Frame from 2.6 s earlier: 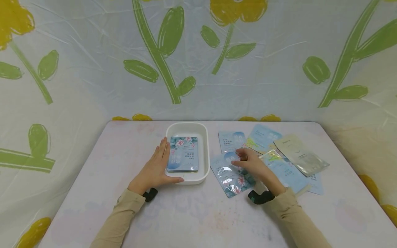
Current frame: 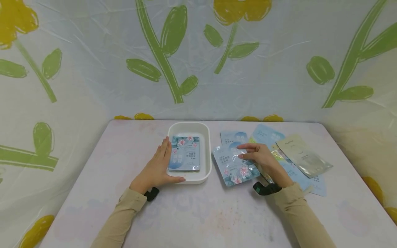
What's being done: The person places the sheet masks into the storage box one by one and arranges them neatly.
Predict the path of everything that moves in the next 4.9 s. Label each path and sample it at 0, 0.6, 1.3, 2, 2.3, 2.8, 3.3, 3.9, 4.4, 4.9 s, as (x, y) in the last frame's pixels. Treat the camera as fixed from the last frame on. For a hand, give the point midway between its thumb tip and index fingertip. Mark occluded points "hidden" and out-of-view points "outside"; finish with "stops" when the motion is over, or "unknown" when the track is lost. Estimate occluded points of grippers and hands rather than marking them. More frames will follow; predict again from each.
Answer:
blue sheet mask packet with pink flowers: (235, 164) (235, 152) (216, 141) (197, 143) (190, 146) (185, 150) (184, 151) stops
right hand: (245, 152) (245, 141) (231, 133) (213, 136) (206, 138) (199, 143) (200, 143) (198, 145) (198, 145) (200, 139)

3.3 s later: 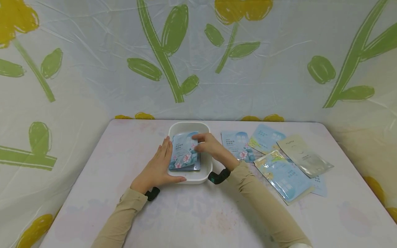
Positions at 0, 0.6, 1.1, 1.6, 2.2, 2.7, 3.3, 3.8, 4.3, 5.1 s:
right hand: (200, 143) (199, 145) (199, 145) (201, 139) (221, 124) (254, 117) (302, 122) (330, 128) (321, 146) (318, 154)

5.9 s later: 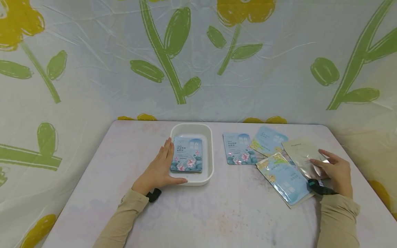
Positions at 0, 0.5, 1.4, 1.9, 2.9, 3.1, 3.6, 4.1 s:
cream foil sheet mask packet: (307, 158) (306, 154) (308, 140) (298, 129) (248, 124) (237, 125) (211, 131) (193, 142)
right hand: (321, 156) (322, 153) (326, 142) (316, 134) (265, 128) (254, 131) (229, 136) (209, 144)

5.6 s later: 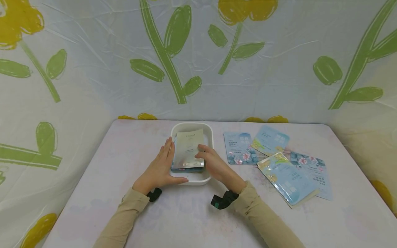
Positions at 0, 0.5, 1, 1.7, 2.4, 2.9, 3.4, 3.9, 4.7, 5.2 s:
right hand: (204, 150) (199, 150) (202, 147) (199, 147) (212, 137) (245, 130) (274, 142) (291, 157) (293, 170) (294, 169)

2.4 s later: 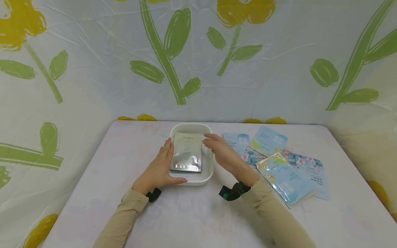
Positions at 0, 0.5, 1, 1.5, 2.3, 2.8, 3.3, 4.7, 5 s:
blue and yellow sheet mask packet: (285, 178) (285, 178) (285, 178) (285, 178) (285, 178) (286, 177) (287, 177) (286, 165) (284, 162)
right hand: (211, 138) (243, 131) (272, 143) (289, 157) (291, 170) (292, 170) (292, 169) (294, 156) (293, 152)

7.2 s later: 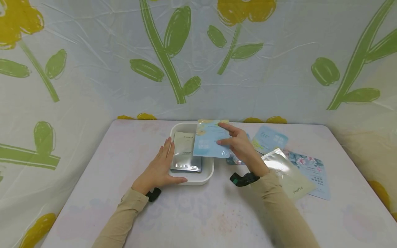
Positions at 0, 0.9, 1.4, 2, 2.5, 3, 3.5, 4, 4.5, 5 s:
blue and yellow sheet mask packet: (213, 138) (187, 149) stops
right hand: (225, 133) (201, 143) (201, 144) (202, 142) (207, 139) (226, 128) (257, 130) (287, 142) (292, 149) (289, 160)

